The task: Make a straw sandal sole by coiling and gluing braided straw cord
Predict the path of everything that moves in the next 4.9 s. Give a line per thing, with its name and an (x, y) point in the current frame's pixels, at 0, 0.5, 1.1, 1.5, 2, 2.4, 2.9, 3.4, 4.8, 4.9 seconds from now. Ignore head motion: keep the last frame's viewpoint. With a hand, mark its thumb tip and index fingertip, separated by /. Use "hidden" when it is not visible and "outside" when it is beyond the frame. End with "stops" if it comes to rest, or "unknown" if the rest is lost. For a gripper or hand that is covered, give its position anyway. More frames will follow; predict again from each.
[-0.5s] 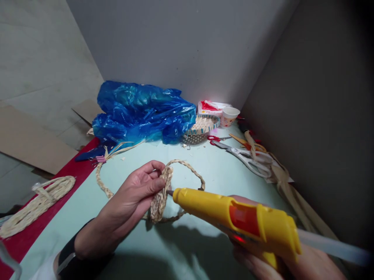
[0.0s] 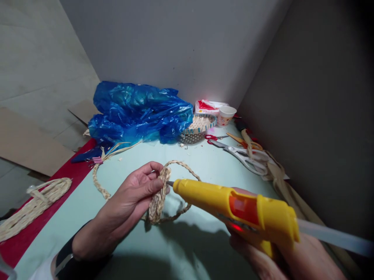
coiled straw sole with braided cord: (159, 196) (156, 195) (147, 187) (155, 195) (157, 196) (155, 198) (157, 195) (159, 196) stops
yellow hot glue gun: (243, 214) (243, 194) (243, 177) (238, 182) (244, 185) stops
left hand: (170, 179)/(164, 170) (167, 175)/(160, 165) (158, 167)/(152, 161) (167, 178)/(163, 171) (167, 183)/(165, 170) (164, 179)/(160, 166) (165, 177)/(159, 164) (169, 179)/(160, 170) (171, 177)/(162, 174) (172, 178)/(162, 175)

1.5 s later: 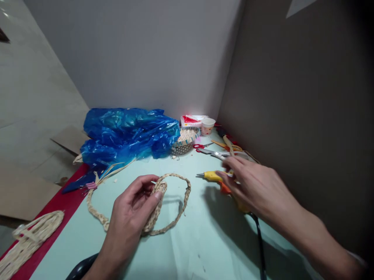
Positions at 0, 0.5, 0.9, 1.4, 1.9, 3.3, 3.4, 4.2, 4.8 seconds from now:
coiled straw sole with braided cord: (155, 205) (157, 207) (155, 209) (157, 207) (159, 207) (159, 209) (160, 210) (160, 209) (171, 200)
left hand: (164, 188)/(159, 182) (164, 193)/(162, 182) (162, 190)/(156, 180) (162, 188)/(155, 177) (166, 188)/(157, 182) (167, 187)/(159, 186) (168, 188)/(159, 187) (165, 185)/(160, 187) (148, 174)/(147, 177)
right hand: (218, 175)/(223, 179) (184, 185)/(175, 186) (181, 190)/(173, 188) (177, 197)/(165, 184) (174, 204)/(163, 183) (167, 208)/(157, 201) (167, 209)/(157, 204) (168, 207)/(158, 197) (174, 198)/(166, 185)

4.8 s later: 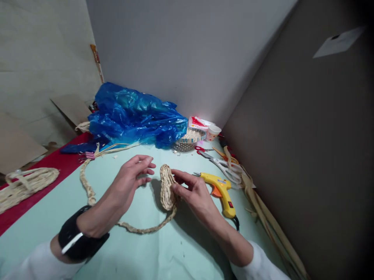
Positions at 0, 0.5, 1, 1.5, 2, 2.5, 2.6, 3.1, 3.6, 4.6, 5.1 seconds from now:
coiled straw sole with braided cord: (167, 187) (164, 190) (167, 167) (176, 170) (177, 176) (179, 175) (178, 176) (175, 164) (177, 170) (189, 168) (180, 174)
left hand: (155, 157)/(151, 160) (167, 171)/(161, 166) (156, 158)/(149, 157) (168, 172)/(164, 168) (175, 186)/(175, 186) (178, 189)/(171, 197) (177, 190)/(170, 198) (178, 182)/(174, 182) (177, 185)/(172, 193) (169, 171)/(169, 173) (174, 186)/(167, 196)
right hand: (171, 186)/(165, 172) (169, 188)/(169, 170) (180, 175)/(176, 170) (192, 166)/(186, 166) (191, 167)/(186, 170) (196, 164)/(193, 171) (195, 164)/(191, 170) (196, 164)/(197, 162) (176, 181)/(168, 190) (190, 170)/(185, 174) (178, 176)/(176, 181)

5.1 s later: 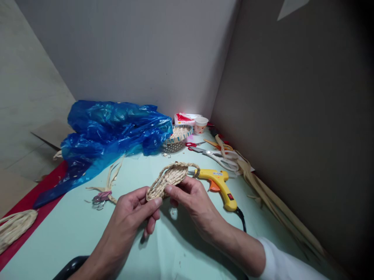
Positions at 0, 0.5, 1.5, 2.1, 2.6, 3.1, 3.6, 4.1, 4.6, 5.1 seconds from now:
coiled straw sole with braided cord: (167, 180) (154, 179) (151, 178) (153, 184) (163, 196) (164, 195) (163, 198) (162, 202) (156, 196) (154, 200)
left hand: (163, 196)/(159, 208) (148, 179)/(146, 184) (124, 172)/(131, 166) (127, 173)/(136, 166) (142, 184)/(150, 173) (143, 186)/(151, 177) (145, 188)/(146, 185) (147, 187)/(152, 188) (146, 184)/(153, 186) (152, 188)/(152, 191)
right hand: (162, 186)/(163, 191) (152, 206)/(156, 205) (188, 178)/(192, 187) (173, 128)/(171, 131) (171, 156)/(171, 149) (200, 155)/(186, 144) (171, 184)/(163, 186) (178, 192)/(166, 200) (161, 206)/(159, 195) (166, 212)/(160, 202)

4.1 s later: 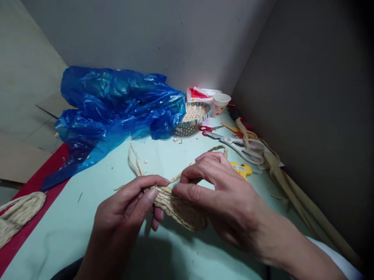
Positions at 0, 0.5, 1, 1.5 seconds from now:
coiled straw sole with braided cord: (176, 207) (169, 197) (167, 201) (170, 203)
left hand: (158, 185)/(164, 185) (157, 181)/(164, 182) (164, 187)/(164, 190) (166, 190)/(167, 188)
right hand: (197, 196)/(183, 207) (177, 213)/(172, 195) (182, 216)/(173, 202) (187, 215)/(178, 205)

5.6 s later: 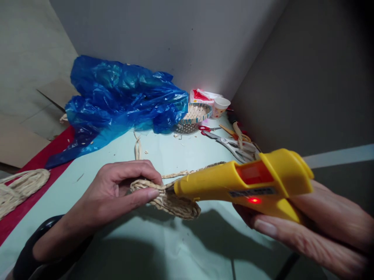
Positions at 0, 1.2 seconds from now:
right hand: (256, 221)/(239, 189) (251, 227)/(227, 177)

